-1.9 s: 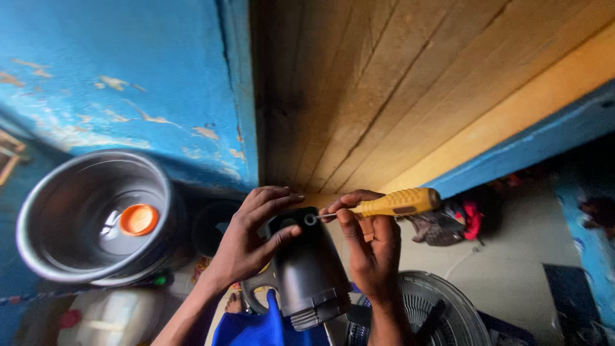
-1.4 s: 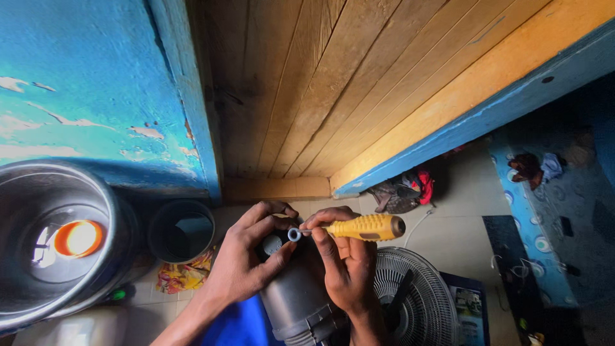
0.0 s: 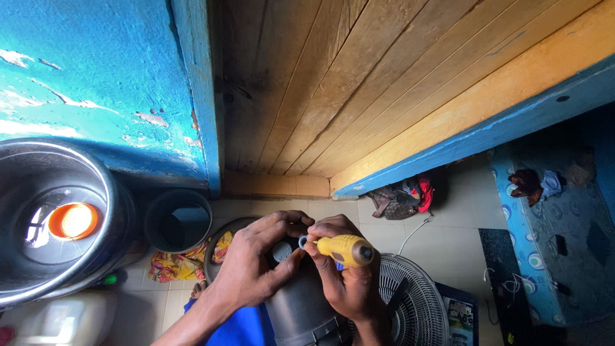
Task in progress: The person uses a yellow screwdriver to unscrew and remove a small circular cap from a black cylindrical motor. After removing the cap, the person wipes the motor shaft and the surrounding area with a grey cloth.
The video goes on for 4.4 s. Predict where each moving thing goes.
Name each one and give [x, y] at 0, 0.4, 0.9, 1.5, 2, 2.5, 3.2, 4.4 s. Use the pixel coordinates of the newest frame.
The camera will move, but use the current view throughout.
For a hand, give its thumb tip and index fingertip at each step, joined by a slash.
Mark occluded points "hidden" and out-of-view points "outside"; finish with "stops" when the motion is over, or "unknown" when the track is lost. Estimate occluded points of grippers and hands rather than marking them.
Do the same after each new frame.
yellow screwdriver: [340, 249] [390, 238] [371, 291] [361, 275] [356, 273] [351, 272] [352, 268] [355, 272]
left hand: [298, 259]/[303, 233] [301, 256]/[302, 231] [292, 261]/[290, 232] [263, 233]/[276, 228] [234, 234]/[218, 220] [258, 251]/[268, 219] [263, 265]/[268, 254] [256, 264]/[267, 257]
right hand: [309, 246]/[313, 231] [338, 242]/[346, 226] [323, 281]/[326, 269] [324, 270]/[320, 255] [320, 270]/[314, 256] [314, 271]/[307, 257] [315, 266]/[310, 254] [319, 266]/[313, 253]

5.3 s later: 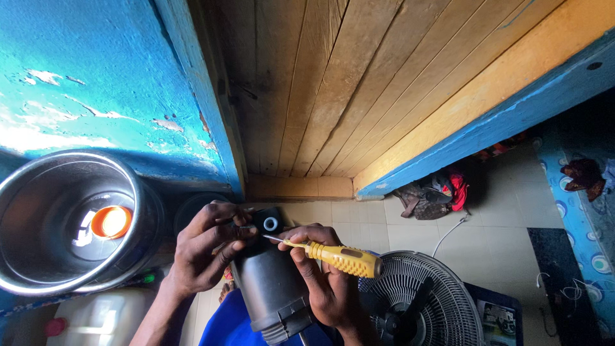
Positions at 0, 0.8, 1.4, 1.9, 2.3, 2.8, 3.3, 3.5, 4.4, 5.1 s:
yellow screwdriver: [333, 256] [340, 245] [336, 244] [329, 250] [288, 196] [286, 195] [264, 197] [276, 193] [278, 201] [284, 202]
left hand: [243, 244]/[250, 229] [269, 238]/[273, 213] [270, 243]/[276, 218] [270, 243]/[277, 221] [270, 245]/[275, 216] [270, 241]/[273, 214] stops
right hand: [297, 252]/[292, 238] [301, 237]/[302, 227] [296, 237]/[294, 228] [293, 238]/[292, 230] [267, 220]/[281, 207] [275, 223]/[274, 170] [261, 224]/[269, 189] [272, 220]/[287, 161] [264, 222]/[278, 174] [272, 221]/[281, 175]

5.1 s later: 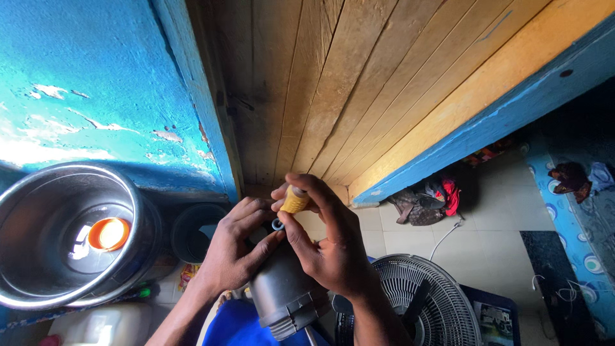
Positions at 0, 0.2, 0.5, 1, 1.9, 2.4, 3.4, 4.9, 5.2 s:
yellow screwdriver: [294, 201] [290, 201] [290, 201] [297, 196] [296, 204] [329, 202] [319, 264] [379, 286] [384, 266]
black cylindrical fan motor: [286, 283] [287, 285] [287, 284] [287, 283] [288, 284] [290, 277] [300, 273] [290, 273] [288, 273]
left hand: [280, 238]/[279, 217] [281, 241]/[281, 216] [281, 240]/[281, 212] [283, 240]/[282, 219] [283, 240]/[280, 217] [284, 250]/[288, 224] [289, 262]/[295, 252] [285, 238]/[288, 215] [284, 238]/[288, 213]
right hand: [283, 220]/[292, 175] [280, 219]/[284, 177] [280, 218]/[284, 175] [288, 214]/[293, 164] [292, 222]/[289, 174] [319, 221]/[353, 170] [364, 253]/[359, 267] [358, 297]/[414, 257] [373, 282]/[412, 227]

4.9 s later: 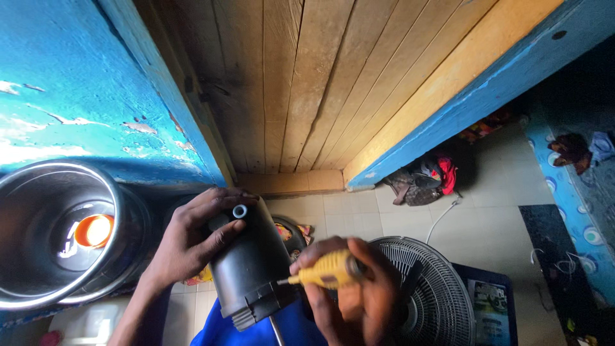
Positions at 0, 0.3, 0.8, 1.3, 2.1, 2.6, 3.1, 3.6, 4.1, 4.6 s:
yellow screwdriver: [327, 271] [335, 249] [340, 269] [302, 225] [315, 217] [262, 186] [255, 175] [226, 167] [210, 186] [223, 176]
left hand: [240, 225]/[245, 201] [240, 226]/[245, 199] [239, 226]/[246, 200] [236, 227]/[244, 201] [210, 234]/[221, 200] [168, 239]/[176, 210] [193, 278]/[193, 248] [198, 323]/[193, 297] [230, 331]/[224, 308] [222, 330]/[218, 304]
right hand: [308, 283]/[361, 238] [323, 267]/[365, 206] [328, 281]/[372, 224] [295, 243]/[315, 178] [292, 227]/[341, 186] [245, 205]/[275, 168] [243, 201]/[266, 149] [220, 202]/[216, 173] [211, 210]/[217, 181] [222, 204]/[225, 178]

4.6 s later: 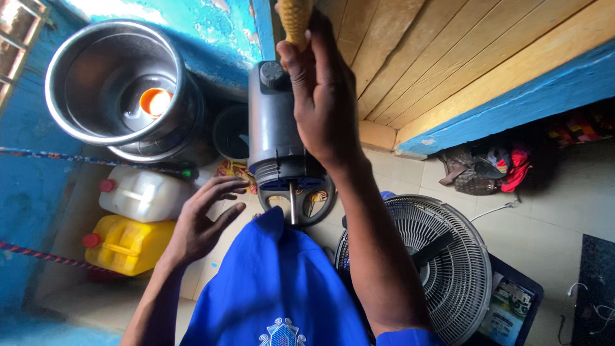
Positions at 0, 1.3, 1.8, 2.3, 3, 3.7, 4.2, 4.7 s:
yellow screwdriver: [295, 19] [294, 14] [278, 18] [290, 22] [281, 19] [278, 25] [274, 23] [275, 19]
black cylindrical fan motor: [279, 130] [259, 141] [262, 142] [264, 125] [271, 130] stops
left hand: [243, 207]/[246, 184] [264, 86]/[271, 58] [266, 89]/[271, 68] [273, 77]/[272, 60] [272, 65]/[273, 63] [272, 68]/[275, 63] [272, 67]/[274, 62] [270, 61]/[274, 53]
right hand: [285, 52]/[295, 26] [279, 61]/[297, 36] [269, 59]/[298, 9] [276, 55]/[280, 28] [268, 81]/[298, 28] [269, 89]/[300, 30] [270, 90]/[298, 29] [271, 84]/[298, 27]

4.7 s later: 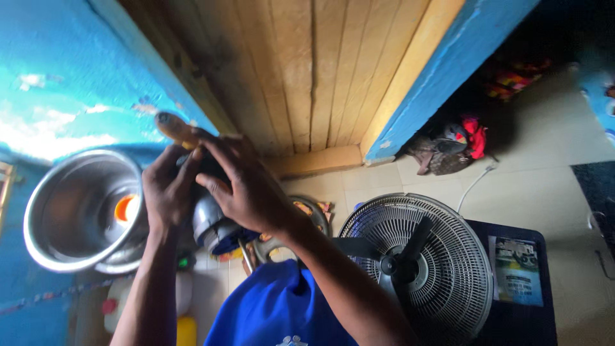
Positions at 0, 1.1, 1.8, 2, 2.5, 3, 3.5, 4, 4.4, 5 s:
yellow screwdriver: [179, 131] [162, 129] [244, 128] [252, 129] [261, 145] [259, 157] [322, 180] [332, 192] [334, 194] [271, 217]
black cylindrical fan motor: [218, 217] [217, 224] [209, 208] [208, 207] [212, 195] [216, 187] [216, 182] stops
left hand: [197, 155]/[200, 145] [207, 175]/[203, 152] [199, 181]/[202, 156] [196, 181]/[198, 158] [193, 199]/[185, 179] [211, 224]/[206, 204] [225, 240]/[211, 201] [227, 240]/[211, 204] stops
right hand: [199, 179]/[200, 129] [183, 159]/[186, 135] [214, 152]/[218, 137] [223, 161]/[231, 139] [241, 184]/[247, 159] [242, 193]/[246, 170] [284, 197]/[286, 177] [298, 204]/[304, 190] [297, 206]/[303, 190] [237, 223]/[234, 204]

